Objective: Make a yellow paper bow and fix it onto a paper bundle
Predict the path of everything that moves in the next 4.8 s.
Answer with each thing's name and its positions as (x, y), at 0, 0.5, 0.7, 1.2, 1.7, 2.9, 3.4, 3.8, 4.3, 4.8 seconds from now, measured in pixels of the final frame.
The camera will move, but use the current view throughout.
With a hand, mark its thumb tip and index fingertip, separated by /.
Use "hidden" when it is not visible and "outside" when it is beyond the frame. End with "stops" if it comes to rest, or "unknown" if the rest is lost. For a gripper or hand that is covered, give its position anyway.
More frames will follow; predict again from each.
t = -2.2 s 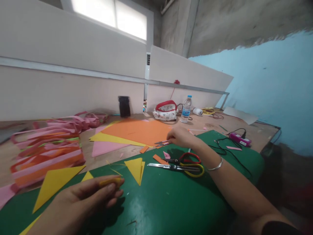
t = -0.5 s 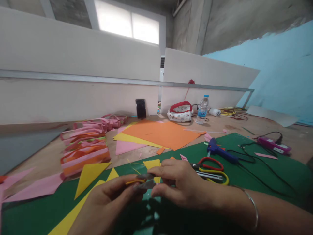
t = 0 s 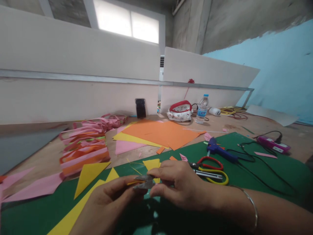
small folded yellow paper: (136, 183) (136, 184) (136, 185) (137, 185) (139, 189) (141, 191) (141, 192) (141, 192) (142, 191) (145, 191)
pink thread snips: (146, 181) (146, 183) (146, 184) (147, 185) (147, 188) (146, 193) (145, 195) (145, 195) (160, 174) (160, 170)
left hand: (147, 184)/(149, 180) (147, 184)/(150, 180) (148, 184)/(151, 180) (149, 184)/(151, 183) (151, 189)/(157, 186) (155, 197)/(158, 205) (155, 198)/(154, 213) (155, 203)/(157, 213) (151, 190)/(149, 207) (148, 188)/(146, 173)
right hand: (148, 194)/(145, 180) (148, 196)/(146, 183) (149, 195)/(146, 185) (150, 195)/(147, 189) (149, 201)/(145, 190) (146, 208)/(143, 194) (144, 209)/(143, 202) (145, 209)/(141, 200) (150, 199)/(156, 186) (152, 190)/(158, 186)

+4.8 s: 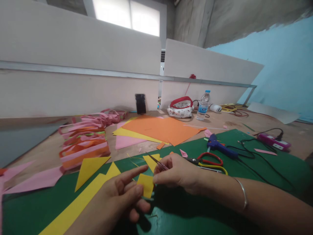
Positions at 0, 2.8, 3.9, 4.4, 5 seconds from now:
small folded yellow paper: (145, 185) (129, 174) (121, 169) (120, 167) (119, 166)
pink thread snips: (160, 164) (179, 143) stops
scissors with red and yellow handles: (203, 164) (201, 128) (150, 177) stops
left hand: (148, 183)/(146, 168) (142, 176)/(135, 179) (130, 173)/(130, 168) (131, 171)/(129, 165) (129, 163)/(130, 159)
right hand: (152, 185)/(158, 180) (212, 135)/(203, 123) (138, 209)/(138, 177) (136, 210)/(138, 178) (138, 208)/(143, 182)

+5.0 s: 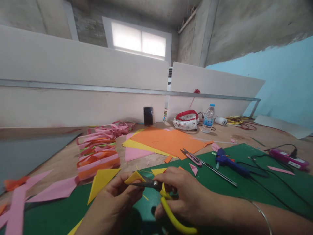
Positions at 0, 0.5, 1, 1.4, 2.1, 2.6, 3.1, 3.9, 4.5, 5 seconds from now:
small folded yellow paper: (135, 178) (135, 178) (134, 178) (134, 179) (135, 180) (136, 180) (138, 183) (139, 184) (140, 176) (139, 177)
scissors with red and yellow handles: (164, 192) (164, 192) (164, 192) (166, 192) (167, 189) (171, 189) (173, 189) (175, 189) (175, 184) (172, 186)
left hand: (145, 176)/(143, 171) (146, 182)/(144, 175) (146, 179)/(145, 173) (147, 181)/(143, 180) (149, 180)/(145, 180) (149, 182)/(144, 182) (150, 186)/(144, 188) (150, 187)/(147, 189) (147, 178)/(146, 177) (146, 178)/(146, 179)
right hand: (152, 225)/(156, 197) (152, 221)/(159, 202) (152, 218)/(163, 204) (157, 208)/(162, 203) (157, 215)/(163, 194) (162, 214)/(167, 190) (170, 206)/(171, 191) (172, 206)/(172, 186) (171, 201)/(167, 181) (167, 204)/(163, 181)

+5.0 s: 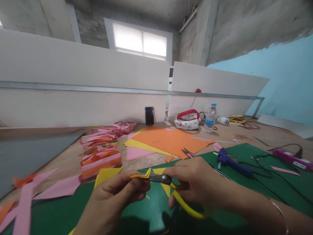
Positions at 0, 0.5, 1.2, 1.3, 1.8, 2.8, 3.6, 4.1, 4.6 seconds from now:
small folded yellow paper: (140, 176) (141, 177) (142, 178) (142, 179) (144, 182) hidden (144, 184) stops
scissors with red and yellow handles: (173, 185) (173, 186) (175, 186) (175, 187) (173, 189) (175, 190) (181, 156) (181, 160) (184, 159)
left hand: (147, 177)/(147, 178) (147, 181)/(149, 180) (148, 181)/(149, 182) (148, 181)/(149, 182) (151, 185)/(152, 186) unknown
right hand: (167, 203)/(163, 180) (167, 205)/(163, 183) (169, 211)/(171, 188) (170, 210)/(170, 186) (169, 210)/(169, 191) (169, 210)/(178, 191) (183, 158)/(184, 154) (172, 165)/(168, 163) (183, 160)/(184, 158)

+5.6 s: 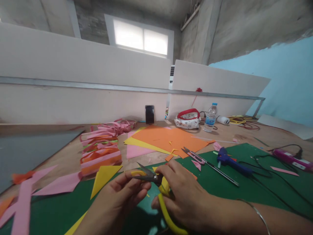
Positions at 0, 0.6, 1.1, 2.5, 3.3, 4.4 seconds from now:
small folded yellow paper: (138, 174) (138, 175) (139, 175) (141, 176) (141, 178) (152, 182)
scissors with red and yellow handles: (163, 187) (163, 188) (163, 189) (167, 186) (178, 155) (187, 157)
left hand: (147, 176)/(147, 170) (146, 177)/(146, 172) (147, 177)/(148, 171) (148, 175)/(149, 176) (150, 180)/(146, 179) (155, 179)/(154, 183)
right hand: (158, 201)/(155, 177) (154, 205)/(156, 182) (153, 204)/(159, 188) (160, 198)/(166, 182) (173, 160)/(176, 155) (157, 191)/(157, 189)

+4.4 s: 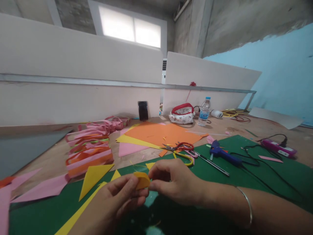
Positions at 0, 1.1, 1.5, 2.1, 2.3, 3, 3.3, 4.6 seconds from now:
small folded yellow paper: (142, 180) (143, 193) (143, 193) (142, 189) (142, 188) (141, 192) (142, 197) hidden
left hand: (144, 177)/(145, 181) (144, 176)/(145, 179) (140, 176)/(138, 171) (144, 181)/(140, 171) (147, 185)/(143, 178) (151, 192)/(148, 194) (155, 193)/(150, 201) unknown
right hand: (147, 189)/(148, 186) (153, 191)/(145, 182) (152, 189)/(146, 184) (153, 194)/(155, 197) (154, 192)/(154, 196) (154, 188)/(153, 191) (153, 191)/(152, 193) (177, 151)/(173, 147)

